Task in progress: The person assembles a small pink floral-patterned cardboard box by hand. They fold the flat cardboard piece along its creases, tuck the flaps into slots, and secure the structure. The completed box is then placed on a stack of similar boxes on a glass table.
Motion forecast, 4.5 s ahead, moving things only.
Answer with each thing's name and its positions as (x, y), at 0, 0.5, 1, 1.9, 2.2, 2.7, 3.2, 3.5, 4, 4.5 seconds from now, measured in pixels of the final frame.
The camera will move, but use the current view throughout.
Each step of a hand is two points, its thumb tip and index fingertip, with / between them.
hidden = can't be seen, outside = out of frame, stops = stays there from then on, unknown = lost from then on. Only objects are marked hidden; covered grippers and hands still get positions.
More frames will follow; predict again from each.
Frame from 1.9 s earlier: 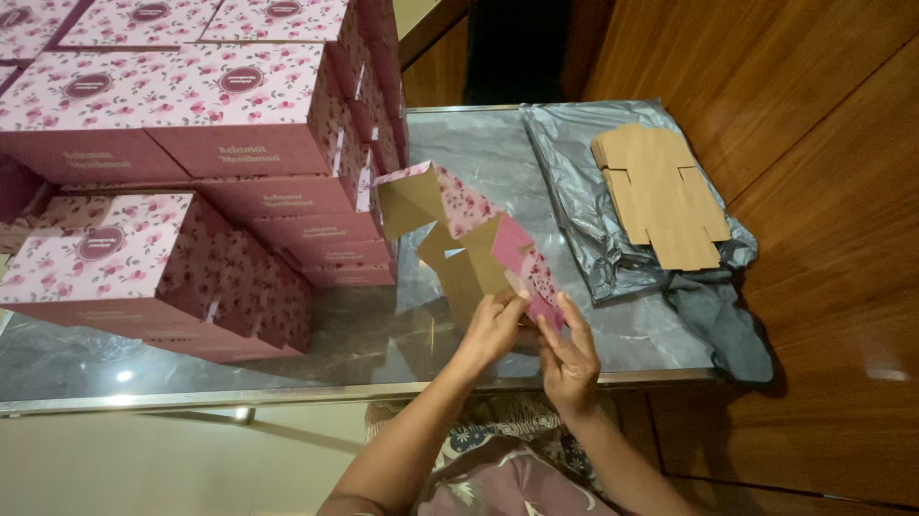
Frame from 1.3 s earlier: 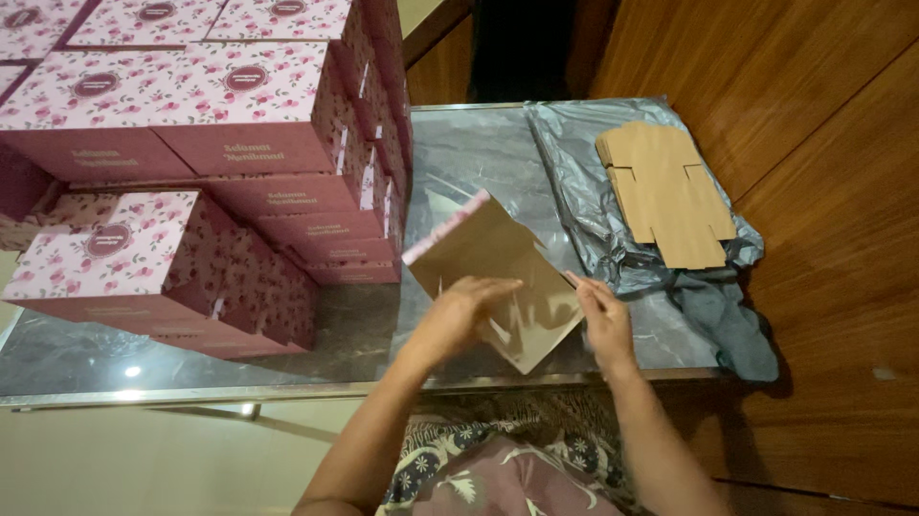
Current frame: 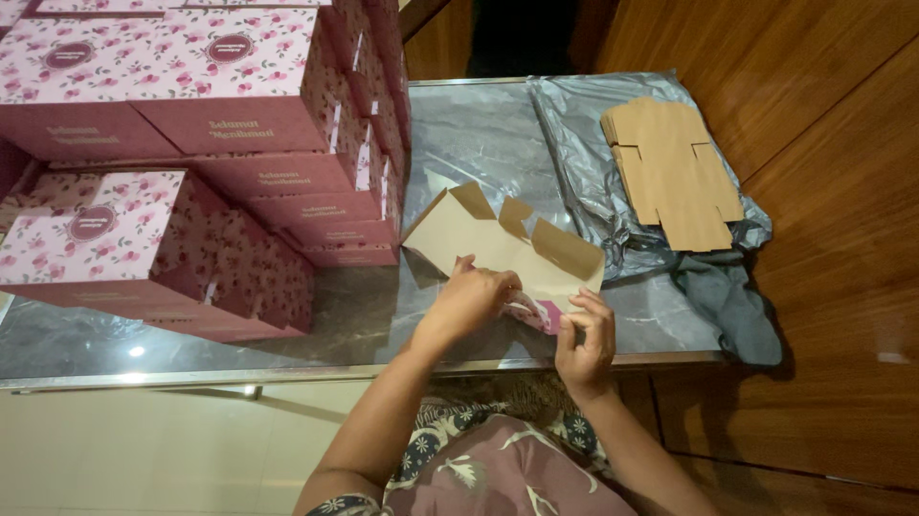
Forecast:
pink floral cardboard box: (505, 261) (506, 259) (504, 259) (498, 240) (498, 224) (487, 230) (495, 227) (500, 227) (507, 215) (535, 250)
left hand: (505, 296)/(512, 288) (525, 299)/(521, 293) (507, 311)/(536, 291) (491, 298)/(499, 292) (501, 282)/(506, 273) (490, 283)/(490, 261) (470, 294)/(467, 282) (464, 262)/(470, 239) (527, 257)/(531, 250) (535, 236)/(539, 254)
right hand: (566, 316)/(573, 318) (560, 306)/(568, 308) (547, 316)/(553, 314) (527, 281)/(529, 273) (513, 255)/(510, 239) (533, 267)/(523, 238) (550, 254)/(537, 230) (567, 257)/(539, 231) (556, 257)/(544, 234) (536, 307)/(571, 275)

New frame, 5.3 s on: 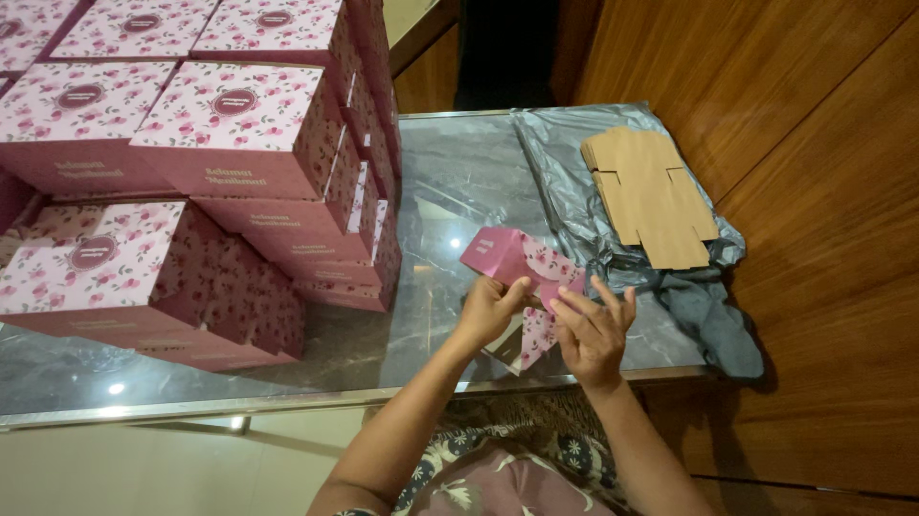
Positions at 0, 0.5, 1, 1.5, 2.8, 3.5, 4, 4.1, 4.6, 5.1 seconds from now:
pink floral cardboard box: (523, 290) (522, 288) (544, 327) (515, 284) (509, 299) (512, 303) (511, 306) (510, 306) (508, 306) (522, 306)
left hand: (529, 281)/(538, 289) (537, 299)/(545, 312) (445, 313)/(478, 303) (479, 329)/(477, 323) (465, 330)/(481, 328) (448, 330)/(448, 286) (459, 300)/(464, 289) (467, 305)/(464, 293) (465, 304)/(465, 302) (484, 316)/(475, 284)
right hand: (557, 315)/(552, 304) (549, 313)/(563, 297) (578, 290)/(570, 289) (530, 360)/(534, 344) (563, 294)/(566, 274) (536, 310)/(568, 272) (537, 296)/(554, 274) (537, 295)/(554, 274) (534, 293)/(549, 276) (555, 306)/(569, 288)

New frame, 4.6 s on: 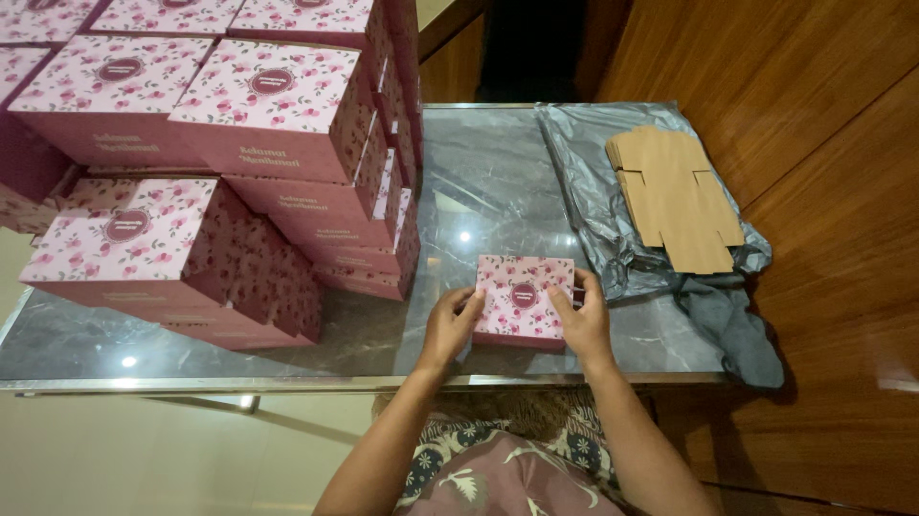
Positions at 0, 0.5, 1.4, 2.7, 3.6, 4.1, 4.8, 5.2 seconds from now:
pink floral cardboard box: (523, 300) (537, 301) (517, 309) (507, 307) (358, 275) (81, 199) outside hidden
stack of small brown flat box blanks: (673, 196) (673, 196) (673, 196) (673, 196) (673, 196) (673, 196) (673, 196) (573, 132)
left hand: (480, 294)/(479, 293) (499, 308)/(492, 275) (492, 333)/(475, 274) (473, 288)/(466, 257) (397, 368)/(359, 328) (215, 243)/(73, 217) (438, 279)/(433, 248) (539, 164)/(522, 151)
right hand: (551, 288)/(566, 272) (571, 303)/(586, 286) (550, 369)/(581, 357) (547, 320)/(549, 296) (432, 294)/(442, 222) (198, 200)/(228, 153) (485, 233)/(483, 229) (612, 175)/(630, 146)

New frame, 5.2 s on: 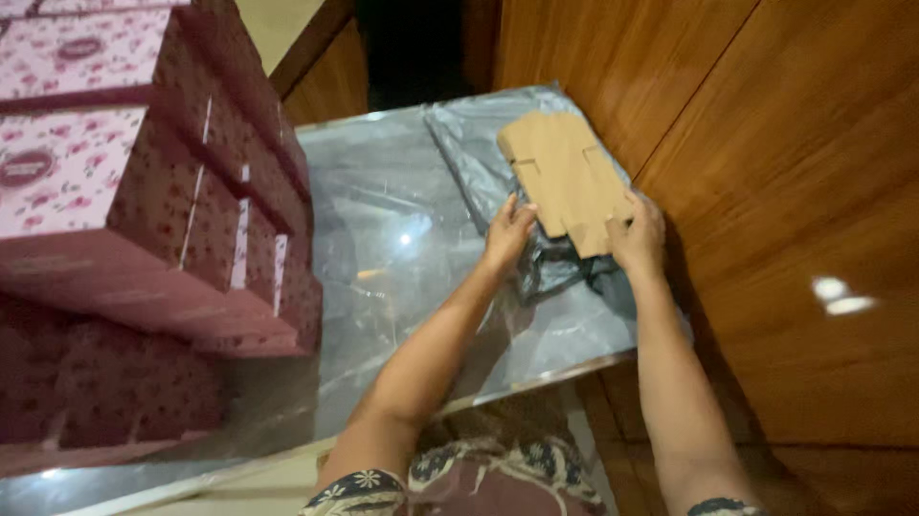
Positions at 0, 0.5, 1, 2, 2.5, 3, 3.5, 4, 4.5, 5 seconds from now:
stack of small brown flat box blanks: (567, 178) (589, 233) (515, 204) (494, 208) stops
gray plastic mailer bag: (517, 189) (517, 189) (660, 225) (651, 208) (641, 221) (651, 221) (649, 236) (650, 241) (634, 228) (648, 231)
stack of flat pink floral box blanks: hidden hidden hidden (652, 278) (652, 278) (654, 283) (679, 331) (691, 369) (762, 400) (868, 353)
left hand: (536, 205)/(521, 191) (574, 252)/(574, 257) (480, 227)/(480, 230) (611, 268)/(562, 222) (581, 250)/(576, 254) (594, 253)/(591, 258) (581, 240)/(597, 247) (562, 232)/(586, 240) (562, 228)/(569, 237) (586, 241)/(578, 206)
right hand: (610, 218)/(628, 190) (611, 264)/(638, 251) (660, 310)/(661, 286) (678, 319)/(676, 309) (671, 297)/(659, 294) (663, 266)/(656, 259) (698, 333)/(707, 319) (723, 408)/(732, 388) (860, 484)/(842, 432) outside

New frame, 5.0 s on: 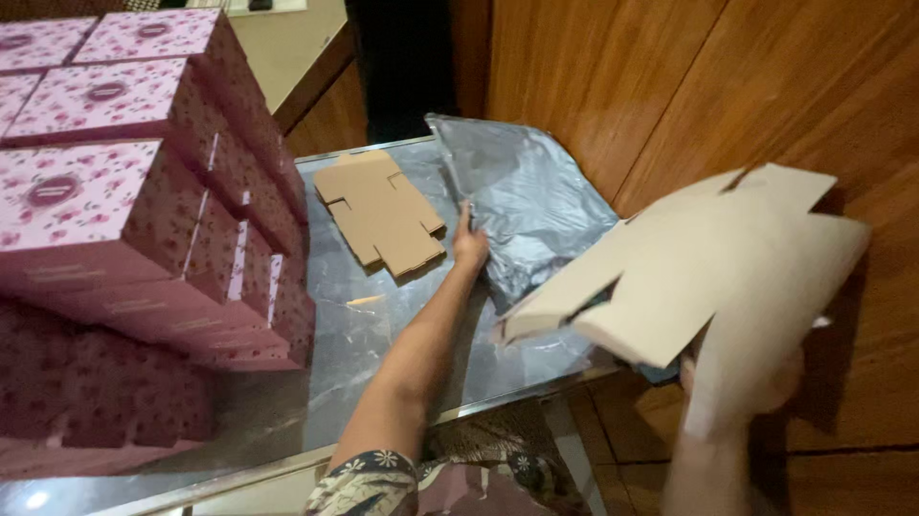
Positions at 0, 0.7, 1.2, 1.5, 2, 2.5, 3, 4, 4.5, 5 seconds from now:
stack of small brown flat box blanks: (379, 212) (379, 212) (379, 212) (376, 206) (377, 188) (471, 123) (525, 180) (515, 200) stops
gray plastic mailer bag: (528, 204) (504, 258) stops
stack of flat pink floral box blanks: (689, 272) (474, 312) (447, 349) (443, 343) (449, 330) (449, 330) (462, 332) (483, 322) (438, 322) (430, 324)
left hand: (482, 224)/(467, 193) (354, 339)/(357, 310) (367, 381)/(348, 344) (383, 339)/(337, 304) (359, 219)/(355, 211) (389, 271)/(352, 236) (382, 339)/(337, 300) (375, 376)/(346, 331) (394, 342)/(351, 305) (405, 403)/(372, 353)
right hand: (778, 292)/(740, 243) (593, 275)/(569, 256) (479, 236)/(487, 229) (413, 218)/(439, 213) (422, 200)/(431, 206) (519, 151)/(521, 147) (560, 209)/(564, 197) (575, 289)/(573, 274) (505, 368)/(514, 358) (515, 367)/(530, 337)

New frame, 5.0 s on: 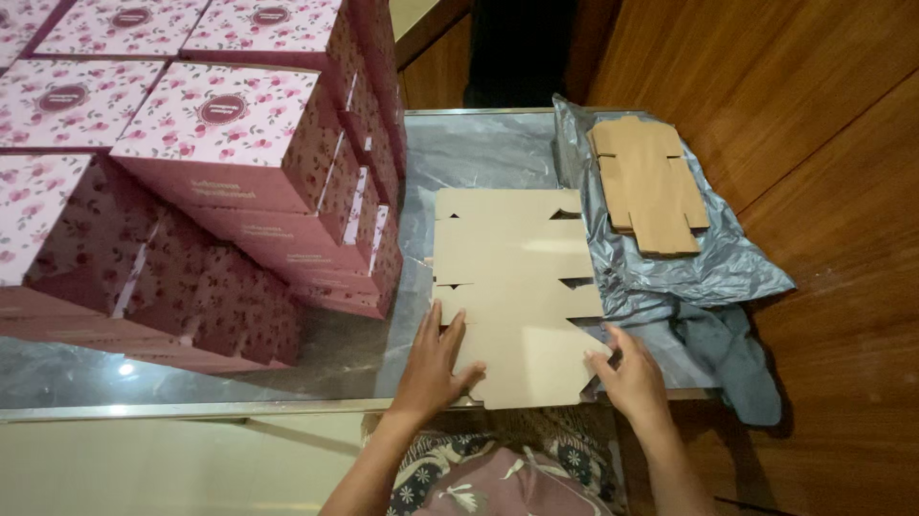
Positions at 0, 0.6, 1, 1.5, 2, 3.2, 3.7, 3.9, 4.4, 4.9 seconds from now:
stack of flat pink floral box blanks: (517, 294) (508, 296) (514, 299) (581, 218) (528, 262) (503, 286) stops
single flat pink floral box blank: hidden hidden hidden hidden hidden hidden (510, 275) (573, 260) (500, 272) (499, 268)
left hand: (481, 364)/(457, 310) (449, 312)/(412, 279) (464, 328)/(429, 287) (536, 275)/(515, 238) (461, 245)/(494, 245) (447, 279)/(421, 251) (434, 329)/(413, 293) (432, 342)/(409, 301) (516, 385)/(517, 348) (502, 382)/(498, 372)
right hand: (590, 354)/(610, 328) (562, 344)/(574, 338) (577, 349)/(572, 335) (608, 252)/(606, 210) (523, 326)/(514, 311) (516, 334)/(517, 312) (535, 370)/(529, 365) (634, 320)/(622, 327) (574, 355)/(563, 343) (591, 377)/(601, 342)

